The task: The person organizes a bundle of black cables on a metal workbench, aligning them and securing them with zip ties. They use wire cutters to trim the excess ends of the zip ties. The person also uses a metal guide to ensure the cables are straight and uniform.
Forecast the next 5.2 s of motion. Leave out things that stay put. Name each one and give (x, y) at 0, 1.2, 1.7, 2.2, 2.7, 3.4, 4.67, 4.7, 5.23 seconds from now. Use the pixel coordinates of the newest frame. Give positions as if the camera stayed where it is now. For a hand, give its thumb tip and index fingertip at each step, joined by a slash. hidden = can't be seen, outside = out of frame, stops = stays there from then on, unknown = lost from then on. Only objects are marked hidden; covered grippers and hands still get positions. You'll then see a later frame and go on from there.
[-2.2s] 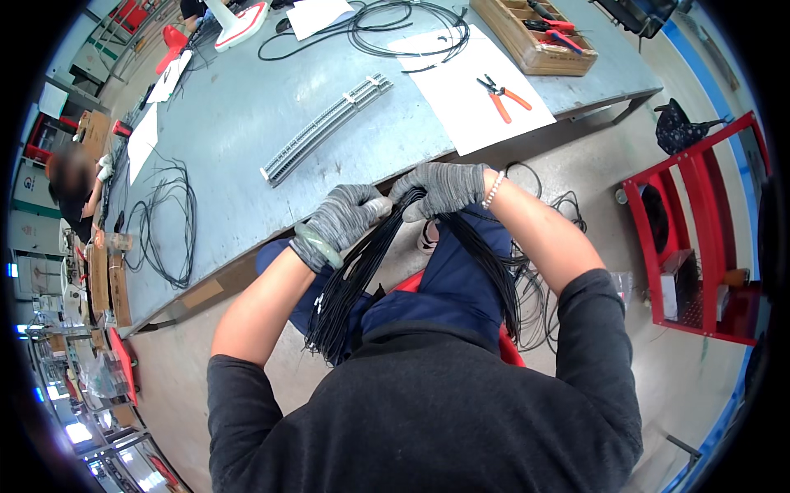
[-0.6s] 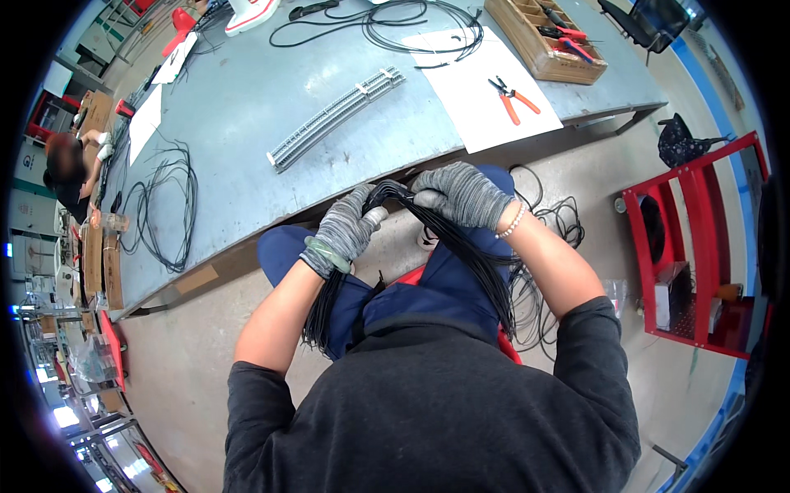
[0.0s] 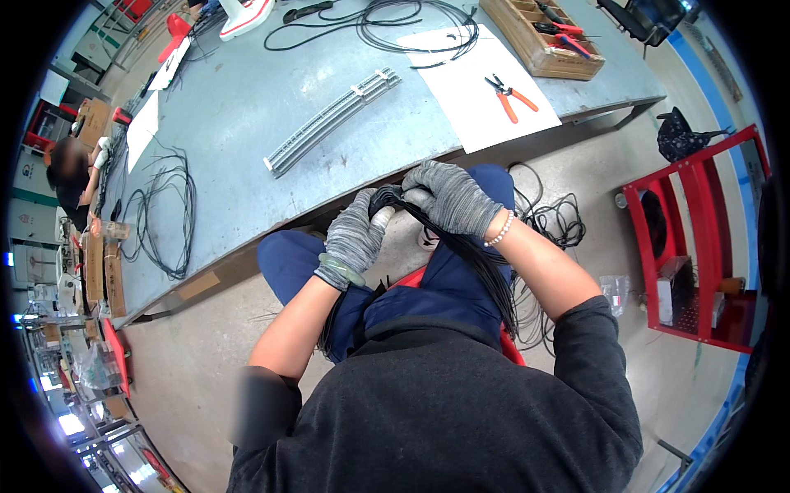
bundle of black cables: (386, 195) (378, 192) (379, 202) (384, 196) (388, 189) (390, 176) (380, 185) (384, 184) (362, 185)
long black spiral wrap strip: (538, 296) (533, 297) (529, 297) (528, 308) (422, 243) (432, 228) (448, 218) (450, 218) (446, 190)
left hand: (390, 208)/(376, 193) (391, 201)/(378, 191) (395, 211)/(379, 186) (397, 211)/(389, 187) (396, 200)/(398, 197) (398, 189)/(397, 188) (385, 218)/(366, 191) (391, 231)/(371, 202) (384, 174)/(402, 185)
right hand: (409, 195)/(409, 188) (380, 179)/(378, 170) (380, 183)/(383, 188) (402, 202)/(397, 195) (400, 222)/(396, 222) (414, 207)/(427, 203) (406, 174)/(404, 185) (407, 173)/(405, 184) (458, 206)/(453, 173)

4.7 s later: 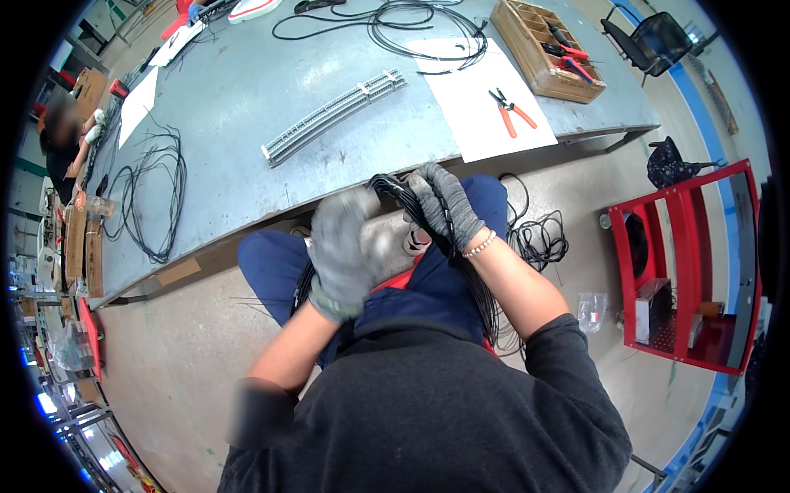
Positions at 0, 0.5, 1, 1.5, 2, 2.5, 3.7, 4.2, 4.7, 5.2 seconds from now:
bundle of black cables: (384, 182) (361, 182) (352, 177) (374, 203) (380, 220) (368, 190) (353, 195) (358, 188) (360, 190) (374, 191)
long black spiral wrap strip: (447, 222) (443, 195) (616, 303) (454, 216) (483, 241) (464, 230) (484, 314) (487, 315) (395, 289) (436, 298)
left hand: (391, 230)/(374, 199) (384, 173)/(400, 186) (383, 167)/(390, 185) (412, 204)/(414, 205) (425, 216)/(440, 223) (402, 191)/(406, 192) (378, 219)/(386, 217) (383, 212)/(386, 203) (373, 228)/(391, 236) (408, 232)/(424, 250)
right hand: (409, 174)/(404, 185) (464, 210)/(458, 178) unknown

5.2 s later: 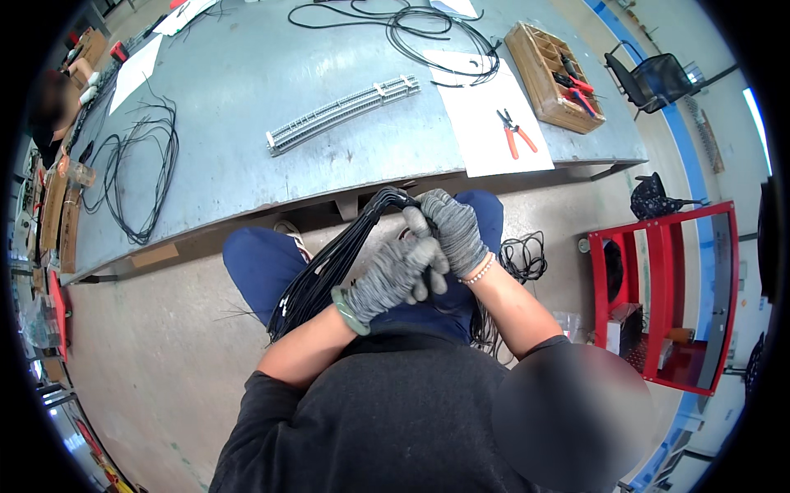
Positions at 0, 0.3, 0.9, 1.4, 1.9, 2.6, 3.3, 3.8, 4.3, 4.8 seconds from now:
bundle of black cables: (390, 196) (385, 194) (378, 182) (373, 171) (379, 176) (374, 189) (366, 189) (368, 198) (361, 184) (370, 205)
long black spiral wrap strip: (444, 308) (438, 270) (483, 250) (563, 258) (529, 238) (477, 205) (469, 220) (426, 258) (394, 263) (426, 292)
left hand: (427, 242)/(436, 260) (394, 206)/(412, 203) (417, 191)/(414, 189) (407, 176)/(409, 191) (423, 193)/(413, 189) (403, 203)/(408, 198) (403, 207)/(413, 196) (386, 230)/(399, 232) (383, 217)/(392, 229) (422, 243)/(417, 255)
right hand: (416, 210)/(419, 211) (412, 214)/(418, 206) (509, 289)/(504, 276) (708, 351)/(710, 346) (660, 277)/(664, 267) (441, 280)/(446, 285) (435, 279)/(437, 282) (440, 264)/(447, 270) (400, 229)/(401, 228) (399, 236)/(396, 203)

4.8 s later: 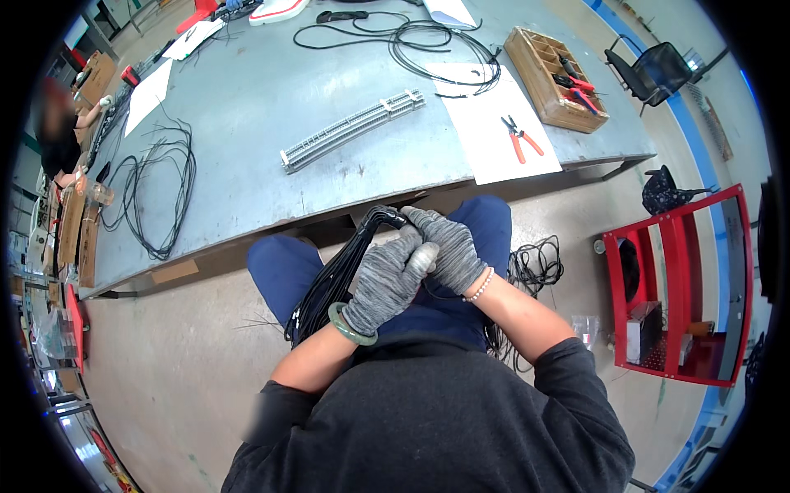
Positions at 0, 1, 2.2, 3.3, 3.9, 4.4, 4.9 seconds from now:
bundle of black cables: (381, 214) (361, 191) (374, 210) (361, 211) (354, 203) (352, 203) (356, 212)
long black spiral wrap strip: (438, 296) (583, 243) hidden (436, 273) (524, 225) (470, 249) (472, 220)
left hand: (431, 248)/(428, 260) (403, 202)/(409, 208) (413, 233)/(415, 214) (389, 237)/(404, 236) (401, 216)/(408, 225) (408, 221)/(400, 216) (412, 246)/(410, 219)
right hand: (411, 243)/(407, 212) (717, 291)/(723, 283) (417, 252)/(424, 264) (403, 220)/(408, 221) (601, 243)/(601, 241) (499, 281)/(496, 261) (424, 280)/(436, 289)

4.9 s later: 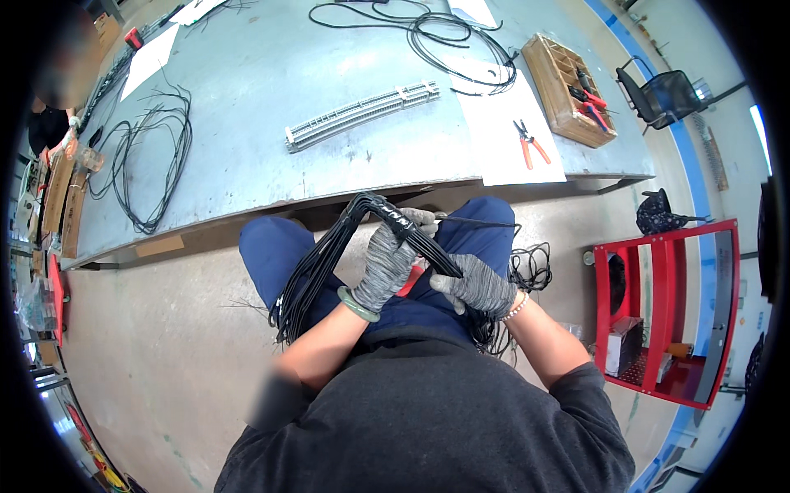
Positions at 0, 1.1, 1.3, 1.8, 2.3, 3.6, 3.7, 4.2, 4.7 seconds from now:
bundle of black cables: (368, 201) (384, 207) (386, 201) (410, 149) (409, 174) (388, 170) (390, 173) (379, 177) (374, 181)
long black spiral wrap strip: (488, 223) hidden hidden hidden hidden hidden hidden (453, 256) (463, 289)
left hand: (423, 243)/(423, 215) (439, 246)/(427, 250) (428, 229)/(435, 246) (450, 194)/(451, 183) (456, 202)/(454, 197) (437, 208)/(434, 207) (439, 210)/(437, 210) (434, 214)/(430, 209) (430, 216)/(430, 213)
right hand: (432, 279)/(441, 289) (415, 242)/(413, 213) (418, 225)/(417, 214) (461, 177)/(446, 179) (474, 212)/(479, 195) (426, 274)/(425, 257) (430, 273)/(433, 267) (443, 269)/(465, 227) (469, 230)/(470, 224)

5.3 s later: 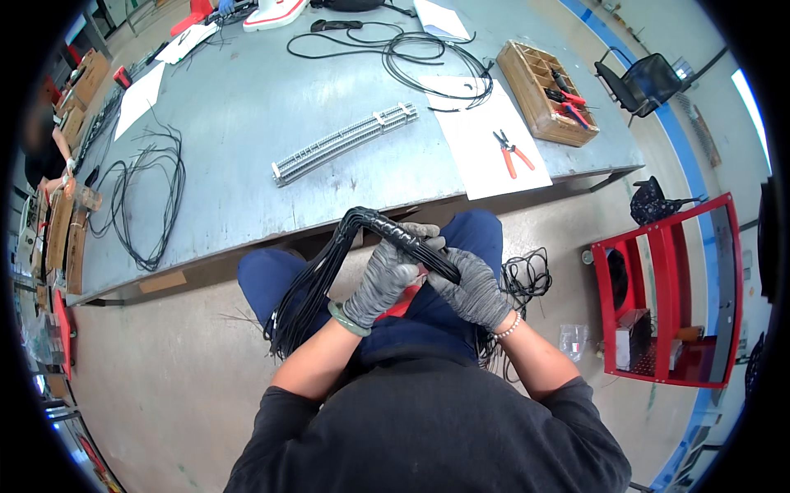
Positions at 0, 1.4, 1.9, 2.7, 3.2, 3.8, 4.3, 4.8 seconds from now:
bundle of black cables: (359, 216) (349, 226) (356, 208) (371, 176) (356, 183) (351, 170) (347, 174) (345, 176)
long black spiral wrap strip: (509, 274) (503, 276) (486, 273) (505, 164) (474, 232) (597, 308) (539, 299) (496, 260)
left hand: (420, 253)/(423, 230) (420, 264)/(420, 247) (412, 229)/(413, 235) (399, 177)/(396, 190) (391, 189)/(393, 211) (382, 171)/(376, 181) (374, 171)/(376, 193) (376, 177)/(378, 188)
right hand: (429, 275)/(440, 266) (428, 282)/(437, 260) (475, 279)/(468, 252) (756, 227)/(747, 211) (500, 310)/(500, 319) (730, 346)/(732, 338) (636, 266)/(639, 253) (502, 295)/(499, 296)

